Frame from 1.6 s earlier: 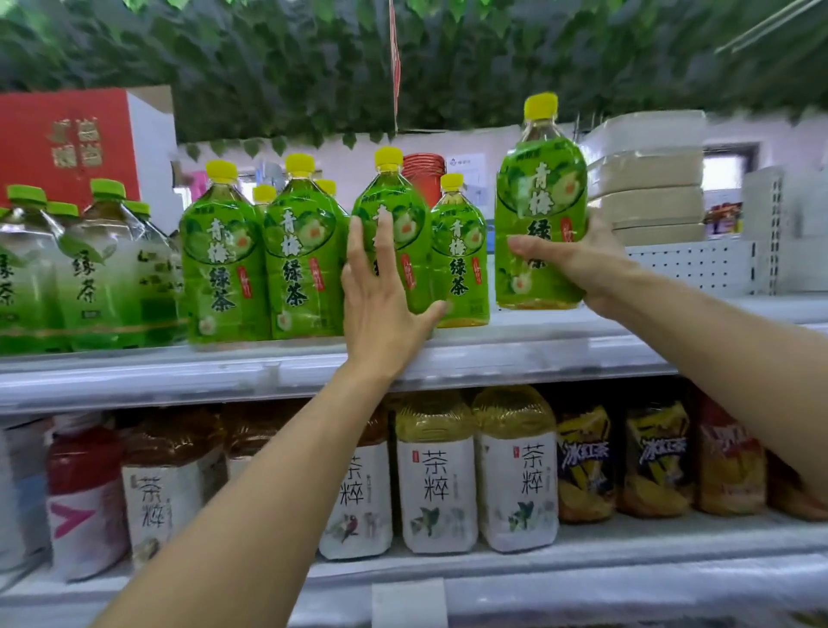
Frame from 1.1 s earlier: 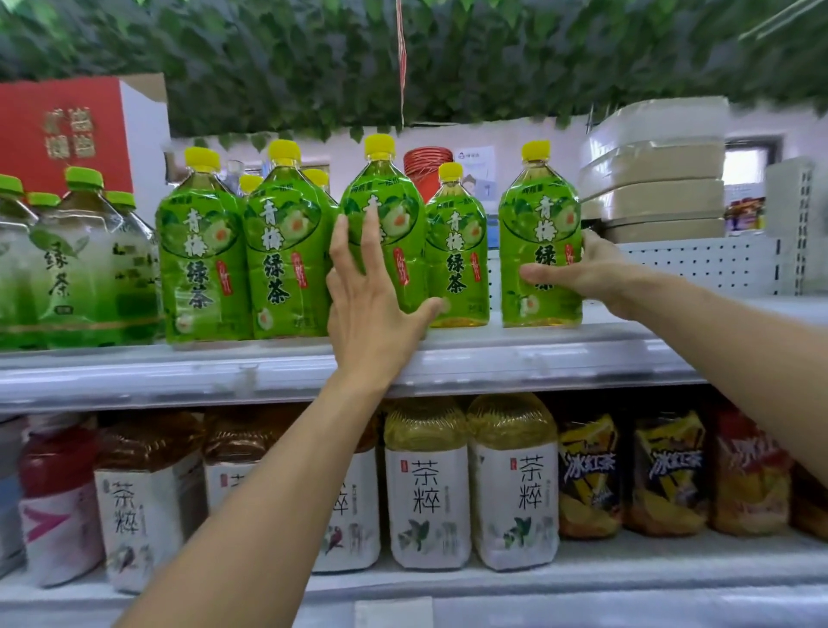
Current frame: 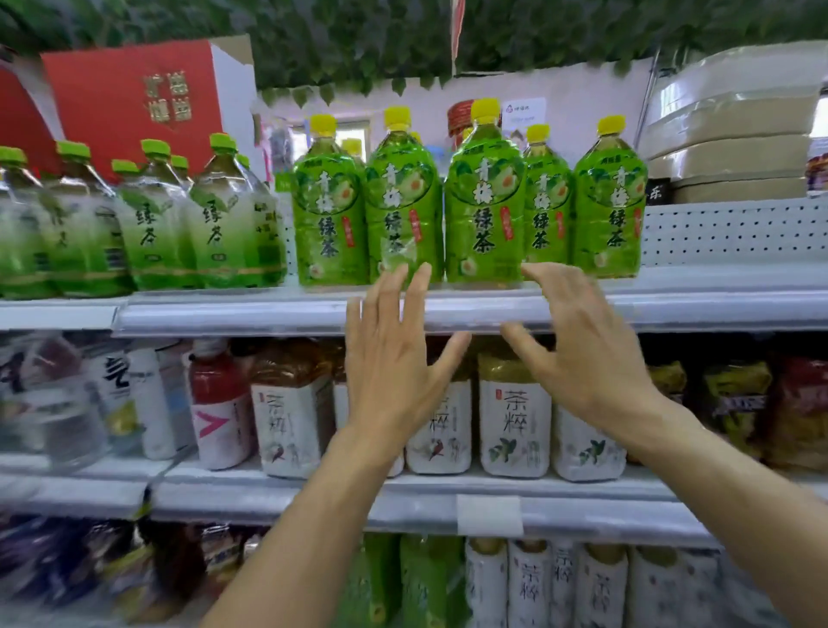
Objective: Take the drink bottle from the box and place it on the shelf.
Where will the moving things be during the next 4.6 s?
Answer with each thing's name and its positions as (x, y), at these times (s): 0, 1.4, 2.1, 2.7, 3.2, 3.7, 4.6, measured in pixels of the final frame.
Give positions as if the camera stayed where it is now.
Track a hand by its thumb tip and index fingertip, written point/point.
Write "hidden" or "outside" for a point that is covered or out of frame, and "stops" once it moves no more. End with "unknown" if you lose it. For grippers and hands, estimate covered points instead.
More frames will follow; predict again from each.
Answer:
left hand: (464, 326)/(421, 265) outside outside outside outside outside outside
right hand: (505, 324)/(522, 269) outside outside outside outside outside outside

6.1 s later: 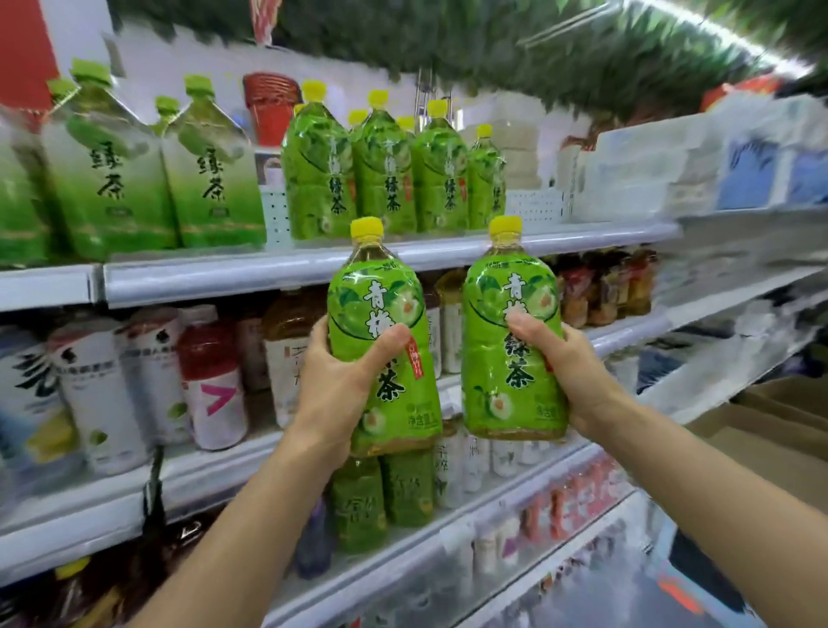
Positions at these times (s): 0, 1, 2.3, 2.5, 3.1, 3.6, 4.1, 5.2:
large green plum tea bottle with yellow cap: (382, 343) (462, 203) (564, 149) (539, 166) (526, 178) stops
large green plum tea bottle with yellow cap: (512, 337) (496, 165) (502, 176) (496, 175) (489, 175) stops
left hand: (415, 331)/(364, 311) (512, 175)/(413, 180) (515, 203)/(493, 146) (515, 216)/(494, 150) (506, 216)/(487, 162) (519, 257)/(485, 230) (360, 539)/(281, 484) unknown
right hand: (508, 324)/(497, 322) (506, 153)/(492, 155) (557, 167)/(551, 152) (537, 180)/(528, 166) (523, 194)/(508, 188) (531, 249)/(533, 221) (408, 496)/(397, 435) outside

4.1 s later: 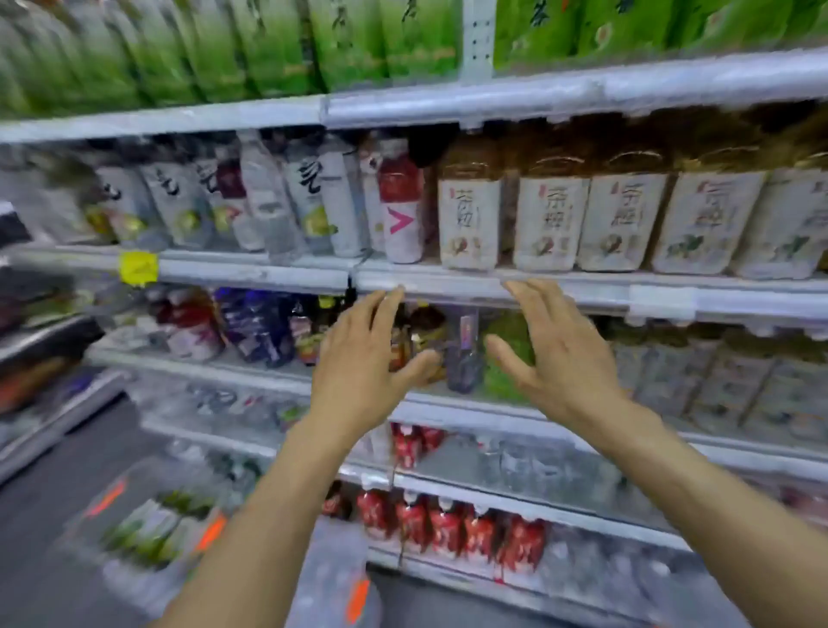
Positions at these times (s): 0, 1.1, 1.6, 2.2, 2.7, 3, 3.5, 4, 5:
small green tea bottle with white label: hidden (160, 524) (160, 524) (168, 523) (148, 517) (136, 502) (144, 460) (223, 446) (714, 247)
small green tea bottle with white label: hidden (181, 534) (181, 534) (183, 530) (175, 530) (166, 508) (183, 468) (260, 480) outside
left hand: (432, 345)/(395, 282) (113, 505)/(108, 492) (106, 522)/(109, 520) (165, 535)/(163, 513) (155, 523)/(151, 520) (142, 508)/(143, 501) (155, 447)/(171, 449) (221, 405)/(250, 414) (755, 190)/(740, 215)
right hand: (489, 339)/(509, 286) (179, 470)/(199, 448) (129, 538)/(154, 534) (167, 538)/(168, 546) (158, 538)/(170, 542) (153, 510)/(158, 521) (160, 478)/(181, 470) (221, 493)/(247, 489) outside

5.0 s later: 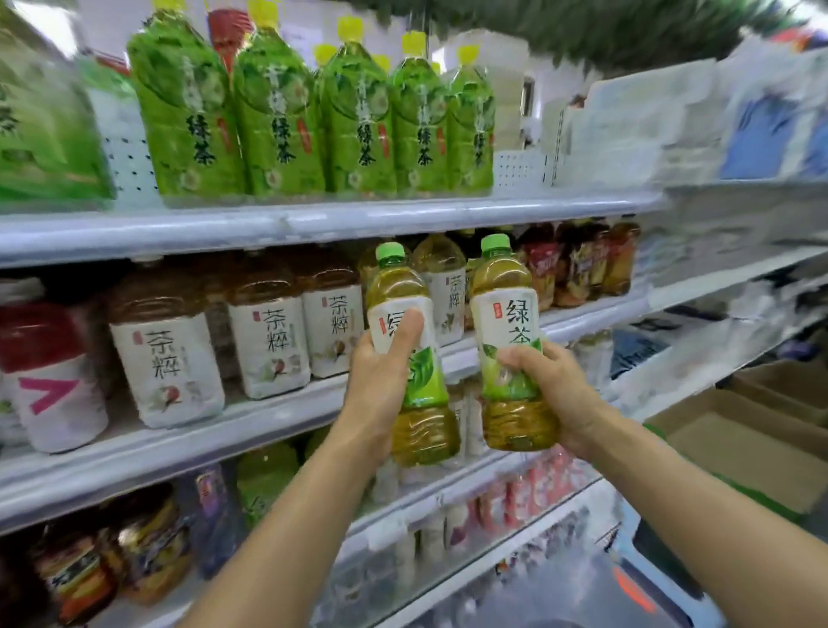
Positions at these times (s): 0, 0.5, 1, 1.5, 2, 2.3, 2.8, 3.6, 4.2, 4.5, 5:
small green tea bottle with white label: (409, 354) (498, 203) (506, 159) (498, 164) (501, 165) (508, 164) (559, 114) (523, 141) stops
small green tea bottle with white label: (510, 343) (563, 201) (546, 110) (518, 134) (495, 140) (534, 137) (515, 138) (491, 140) stops
left hand: (418, 312)/(414, 324) (527, 157)/(505, 188) (538, 119)/(510, 142) (529, 124)/(499, 138) (532, 127)/(507, 145) (545, 124)/(513, 145) (563, 93)/(540, 111) (519, 178)/(475, 158) (522, 174)/(490, 160) (561, 172)/(544, 139) (466, 356)/(417, 312)
right hand: (497, 359)/(487, 345) (556, 211)/(554, 208) (532, 126)/(538, 116) (510, 175)/(506, 163) (488, 178)/(482, 167) (530, 136)/(517, 135) (555, 163)/(556, 140) (515, 176)/(514, 164) (513, 182)/(510, 177) (551, 175)/(549, 153) (511, 319)/(497, 280)

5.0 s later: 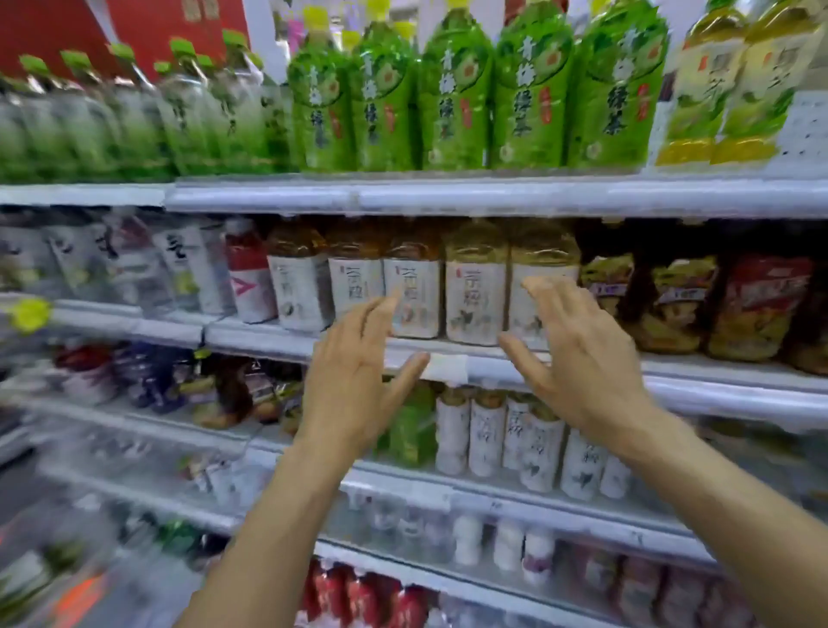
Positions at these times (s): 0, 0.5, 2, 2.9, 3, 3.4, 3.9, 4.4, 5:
small green tea bottle with white label: hidden hidden outside (10, 570) (5, 567) outside outside outside (205, 453)
small green tea bottle with white label: hidden hidden outside (12, 572) (8, 569) outside outside outside (226, 511)
left hand: (425, 350)/(397, 292) outside outside (23, 573)/(11, 578) (21, 567)/(7, 577) outside outside outside (122, 429)/(245, 430)
right hand: (502, 331)/(522, 282) (77, 462)/(110, 400) outside/(16, 572) outside/(13, 595) outside/(17, 591) outside/(11, 580) outside outside (237, 526)/(308, 520)

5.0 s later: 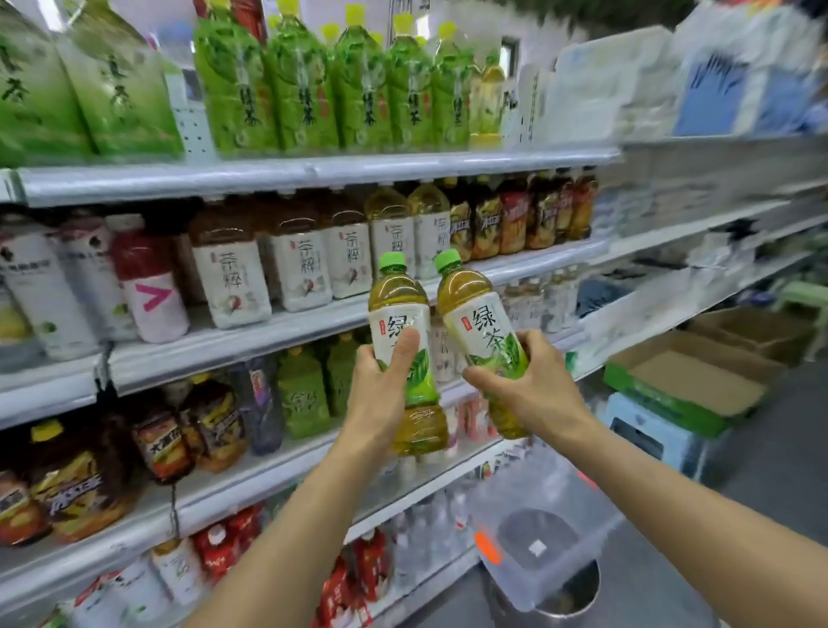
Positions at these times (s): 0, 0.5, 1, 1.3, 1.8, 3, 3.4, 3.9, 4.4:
small green tea bottle with white label: (406, 354) (512, 243) (524, 172) (510, 134) (504, 119) (494, 119) (492, 122) (524, 75) (545, 103)
small green tea bottle with white label: (484, 342) (581, 227) (597, 152) (588, 121) (553, 76) (518, 105) (516, 106) (573, 95) (573, 95)
left hand: (422, 316)/(404, 338) (539, 210)/(507, 230) (553, 140)/(534, 163) (536, 110)/(529, 122) (540, 88)/(517, 109) (531, 86)/(504, 115) (527, 87)/(504, 113) (556, 66)/(528, 78) (508, 126)/(468, 112)
right hand: (464, 371)/(497, 342) (562, 246)/(572, 237) (582, 165)/(587, 164) (574, 128)/(577, 131) (540, 85)/(548, 86) (508, 135)/(504, 127) (510, 121)/(514, 119) (541, 121)/(536, 107) (545, 133)/(543, 126)

